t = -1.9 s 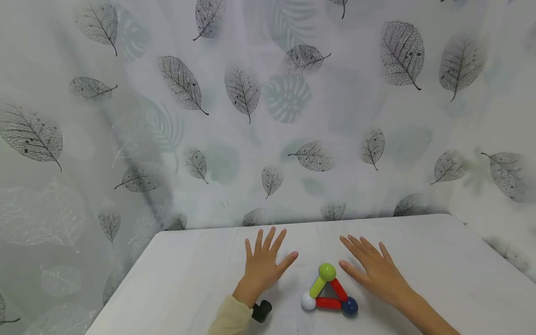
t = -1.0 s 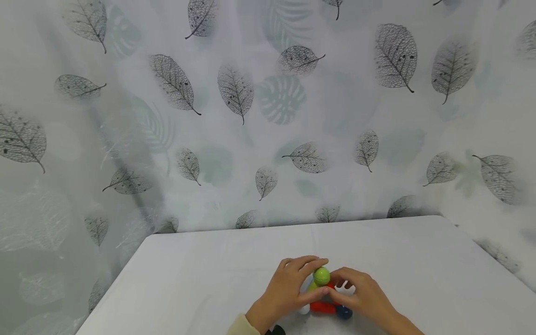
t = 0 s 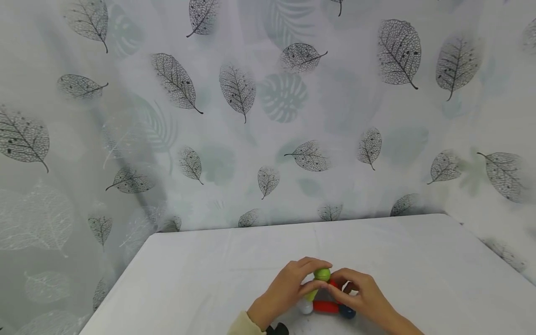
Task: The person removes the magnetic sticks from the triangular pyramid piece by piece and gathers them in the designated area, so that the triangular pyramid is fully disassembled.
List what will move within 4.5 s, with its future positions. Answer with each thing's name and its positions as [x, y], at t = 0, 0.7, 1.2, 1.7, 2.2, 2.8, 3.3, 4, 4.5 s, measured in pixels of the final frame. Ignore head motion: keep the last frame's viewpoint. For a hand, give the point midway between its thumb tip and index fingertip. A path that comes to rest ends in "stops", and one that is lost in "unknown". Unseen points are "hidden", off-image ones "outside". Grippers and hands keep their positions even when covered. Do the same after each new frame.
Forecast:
green magnetic ball: [322, 274] [295, 262] [286, 272] stops
lime-yellow magnetic stick: [312, 294] [301, 284] [296, 288] [295, 291] [295, 284] stops
red and blue magnetic stick-and-ball frame: [328, 303] [325, 291] [324, 292] [324, 293] [325, 293] [329, 298] stops
left hand: [331, 276] [304, 264] [294, 274] [297, 271] [312, 269] [335, 283] [345, 292] [341, 295] [340, 296]
right hand: [330, 286] [329, 285] [331, 286] [337, 293] [340, 300] stops

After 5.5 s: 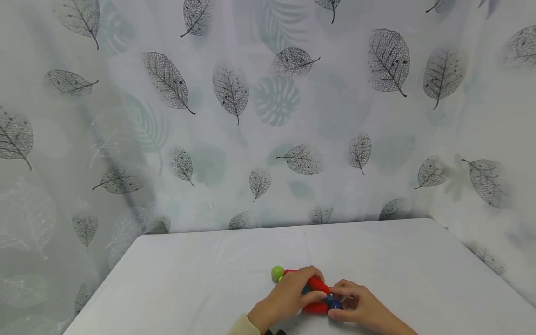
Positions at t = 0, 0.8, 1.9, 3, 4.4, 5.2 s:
red magnetic stick: [319, 287] [272, 263] [222, 262] [218, 266] stops
left hand: [327, 289] [281, 266] [227, 264] [223, 265] [268, 277] [282, 279]

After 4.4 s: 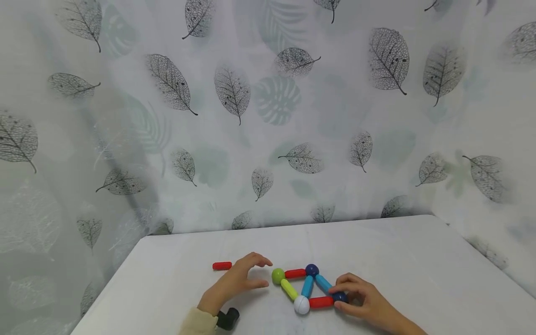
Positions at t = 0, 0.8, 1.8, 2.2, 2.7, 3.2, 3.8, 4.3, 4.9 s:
green magnetic ball: [278, 275] [279, 274] [278, 274] [279, 275] [278, 274] [278, 275] [274, 275] [264, 268] [250, 261]
left hand: [272, 275] [286, 278] [285, 277] [285, 276] [285, 276] [284, 277] [281, 277] [270, 269] [256, 263]
right hand: [334, 298] [333, 294] [294, 281] [289, 276] [287, 275] [287, 276] stops

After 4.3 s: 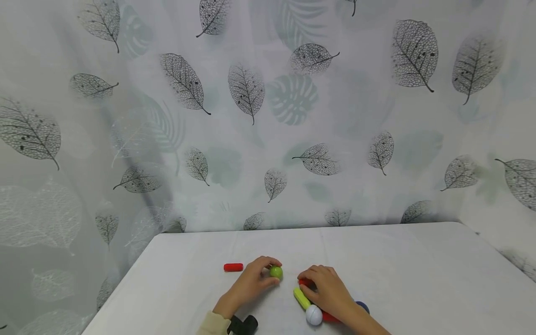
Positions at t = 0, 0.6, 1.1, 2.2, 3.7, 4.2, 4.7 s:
green magnetic ball: [276, 273] [262, 265] [261, 265] [262, 268] [255, 268] stops
left hand: [282, 274] [268, 266] [266, 268] [268, 269] [259, 269] [263, 262] [275, 269]

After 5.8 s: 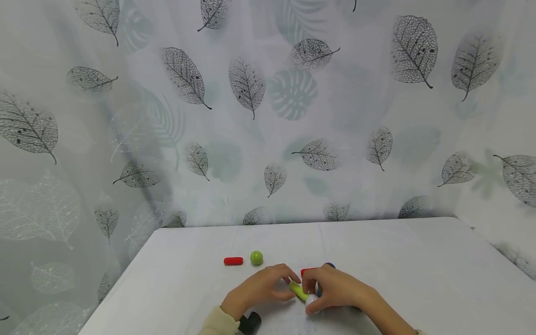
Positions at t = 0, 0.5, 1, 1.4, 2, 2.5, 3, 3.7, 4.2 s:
lime-yellow magnetic stick: [299, 291] [299, 291] [299, 292] [299, 293] [292, 291] [266, 287] [244, 279] [232, 274] [231, 272]
left hand: [298, 290] [301, 292] [306, 296] [305, 295] [300, 294] [272, 291] [252, 282] [237, 275] [234, 271]

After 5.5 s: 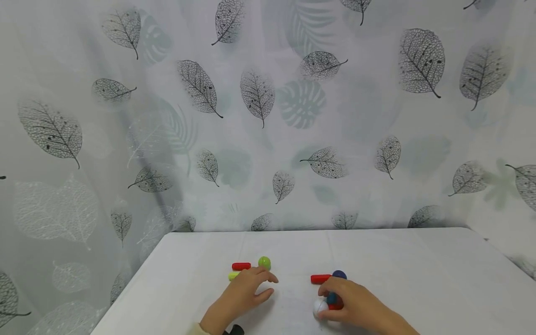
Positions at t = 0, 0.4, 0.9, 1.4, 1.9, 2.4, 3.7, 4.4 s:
white magnetic ball: [320, 309] [321, 313] [315, 316] [312, 319] [309, 326] [297, 316] [263, 279] hidden
left hand: [276, 288] [286, 300] [304, 313] [318, 324] [318, 328] [305, 319] [268, 281] [274, 278]
right hand: [321, 308] [328, 314] [326, 319] [322, 324] [322, 329] [324, 330] [325, 331] [321, 329]

